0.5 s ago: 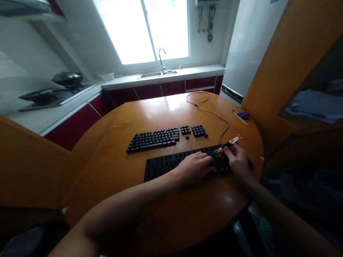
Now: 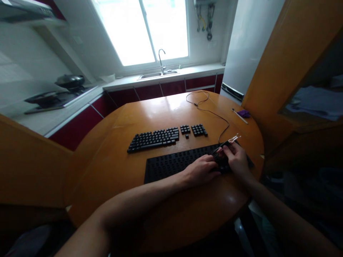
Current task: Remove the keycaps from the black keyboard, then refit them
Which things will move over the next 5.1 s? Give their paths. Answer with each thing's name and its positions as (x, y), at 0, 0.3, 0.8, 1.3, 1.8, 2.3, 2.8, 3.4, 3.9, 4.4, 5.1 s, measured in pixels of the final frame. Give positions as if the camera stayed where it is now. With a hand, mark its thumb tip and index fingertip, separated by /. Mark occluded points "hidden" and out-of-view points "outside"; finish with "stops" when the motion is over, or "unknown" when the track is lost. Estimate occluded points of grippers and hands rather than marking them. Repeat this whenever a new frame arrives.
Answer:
wire keycap puller: (226, 144) (227, 144) (227, 144) (226, 144) (227, 144) (239, 144) (225, 156) (229, 154) (231, 151) (228, 149) (231, 149)
black keycap: hidden (215, 158) (179, 140) stops
black keycap: hidden hidden hidden hidden hidden hidden hidden hidden hidden (220, 155) (184, 139)
left hand: (220, 175)/(216, 173) (216, 165)/(215, 161) (182, 142)/(180, 140) (181, 143)/(178, 140) (180, 143)/(179, 140) (188, 148)/(189, 145) (220, 175)/(217, 166) (225, 173)/(221, 168) (226, 168)/(224, 161) (221, 163)/(223, 159) (186, 141)/(184, 139)
right hand: (222, 145)/(222, 148) (222, 145)/(223, 148) (222, 145)/(222, 149) (222, 146)/(222, 149) (222, 146)/(222, 149) (234, 147)/(233, 148) (226, 162)/(222, 162) (225, 159)/(223, 161) (229, 154)/(228, 155) (225, 154)/(225, 152) (227, 152)/(226, 153)

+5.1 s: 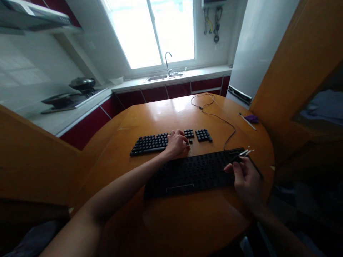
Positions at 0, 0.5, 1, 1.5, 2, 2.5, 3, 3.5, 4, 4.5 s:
wire keycap puller: (237, 158) (240, 160) (241, 164) (234, 162) (239, 160) (233, 156) (229, 155) (231, 156) (240, 156) (247, 162)
black keycap: hidden hidden hidden hidden hidden (227, 171) (193, 143) stops
left hand: (190, 146)/(188, 144) (190, 146)/(188, 144) (201, 149)/(201, 144) (233, 186)/(228, 176) (232, 177)/(230, 170) (227, 176)/(230, 169) (195, 146)/(194, 143) (193, 147)/(192, 142) (192, 146)/(191, 139) (212, 160)/(212, 154)
right hand: (233, 162)/(232, 163) (236, 164)/(234, 165) (240, 166)/(237, 168) (235, 171)/(232, 172) (238, 163)/(236, 163) (232, 160)/(230, 160) (227, 159)/(226, 160) (228, 160)/(227, 161) (237, 159)/(236, 159) (245, 166)/(243, 167)

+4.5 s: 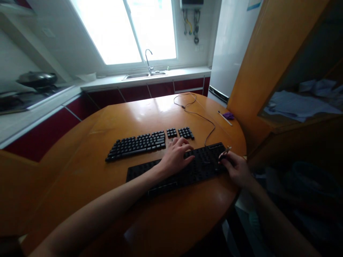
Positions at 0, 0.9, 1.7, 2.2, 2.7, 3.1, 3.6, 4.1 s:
wire keycap puller: (223, 155) (222, 152) (214, 150) (209, 154) (209, 154) (210, 154) (213, 154) (240, 148)
black keycap: hidden hidden (207, 166) (191, 156) (178, 142) stops
left hand: (193, 157)/(193, 151) (219, 172)/(216, 168) (206, 168)/(208, 163) (191, 159)/(191, 154) (180, 144)/(179, 142) (179, 144)/(177, 141) (178, 144)/(177, 139) (217, 169)/(216, 161)
right hand: (222, 159)/(220, 160) (220, 156)/(219, 159) (211, 154)/(210, 156) (206, 157)/(205, 158) (207, 157)/(206, 160) (208, 158)/(207, 161) (210, 157)/(209, 160) (237, 151)/(235, 152)

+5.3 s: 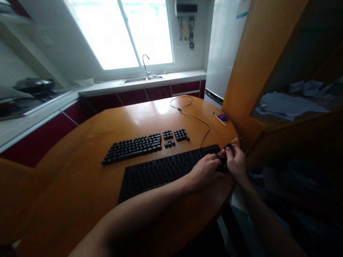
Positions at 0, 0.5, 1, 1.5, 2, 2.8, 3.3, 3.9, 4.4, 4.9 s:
wire keycap puller: (228, 147) (229, 147) (230, 148) (230, 148) (233, 148) (230, 157) (236, 152) (224, 147) stops
wide black keycap: hidden (223, 163) (183, 139) (180, 141) stops
black keycap: hidden hidden hidden hidden hidden hidden hidden (213, 160) (186, 143) (186, 142)
left hand: (225, 177)/(221, 170) (226, 169)/(224, 163) (183, 142)/(182, 140) (182, 144)/(181, 141) (183, 143)/(181, 140) (229, 173)/(223, 166) (230, 164)/(226, 157) (212, 161)/(210, 155) (188, 146)/(187, 143) (188, 146)/(186, 140)
right hand: (226, 147)/(226, 151) (226, 147)/(226, 151) (227, 147)/(226, 151) (227, 147)/(226, 151) (230, 147)/(228, 150) (228, 160)/(226, 161) (232, 156)/(233, 154) (220, 151)/(220, 152) stops

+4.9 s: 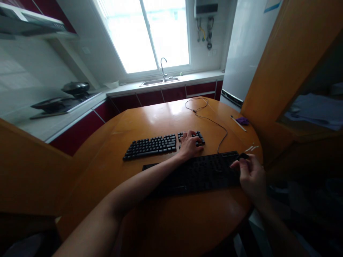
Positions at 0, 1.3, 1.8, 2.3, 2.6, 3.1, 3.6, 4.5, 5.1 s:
wire keycap puller: (244, 156) (262, 126) (229, 121) (224, 122) (225, 124) (228, 127) stops
small purple cloth: (243, 121) (243, 121) (243, 121) (243, 121) (243, 121) (240, 120) (240, 121) (191, 145) (135, 172)
left hand: (203, 149)/(201, 143) (176, 132)/(175, 127) (135, 148)/(135, 145) (132, 152)/(134, 151) (134, 159)/(136, 164) (139, 161)/(141, 164) (137, 160)/(140, 164) (144, 169)/(146, 172) (145, 169)/(145, 173)
right hand: (240, 159)/(239, 161) (255, 129)/(254, 130) (229, 124)/(229, 123) (224, 122)/(226, 123) (222, 127)/(221, 130) (242, 117)/(241, 117) (241, 120)/(241, 121) (141, 169)/(139, 171) (140, 174)/(139, 176)

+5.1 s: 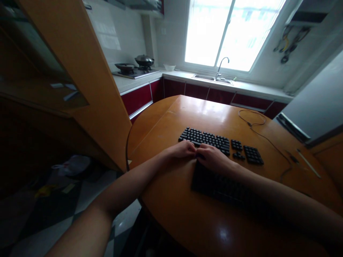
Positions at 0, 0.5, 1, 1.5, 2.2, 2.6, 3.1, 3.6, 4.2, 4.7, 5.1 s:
small purple cloth: (198, 155) (195, 170) (191, 194) (204, 157) (203, 162) (201, 165) (200, 168) (206, 158) (199, 168) (201, 165) (200, 181)
right hand: (198, 159)/(196, 160) (196, 173)/(194, 175) (193, 187)/(192, 188) (206, 159)/(202, 159) (206, 164)/(203, 166) (206, 166)/(201, 169) (204, 172)/(202, 176) (205, 163)/(204, 166) (203, 168)/(200, 171) (203, 170)/(201, 171) (203, 183)/(201, 184)

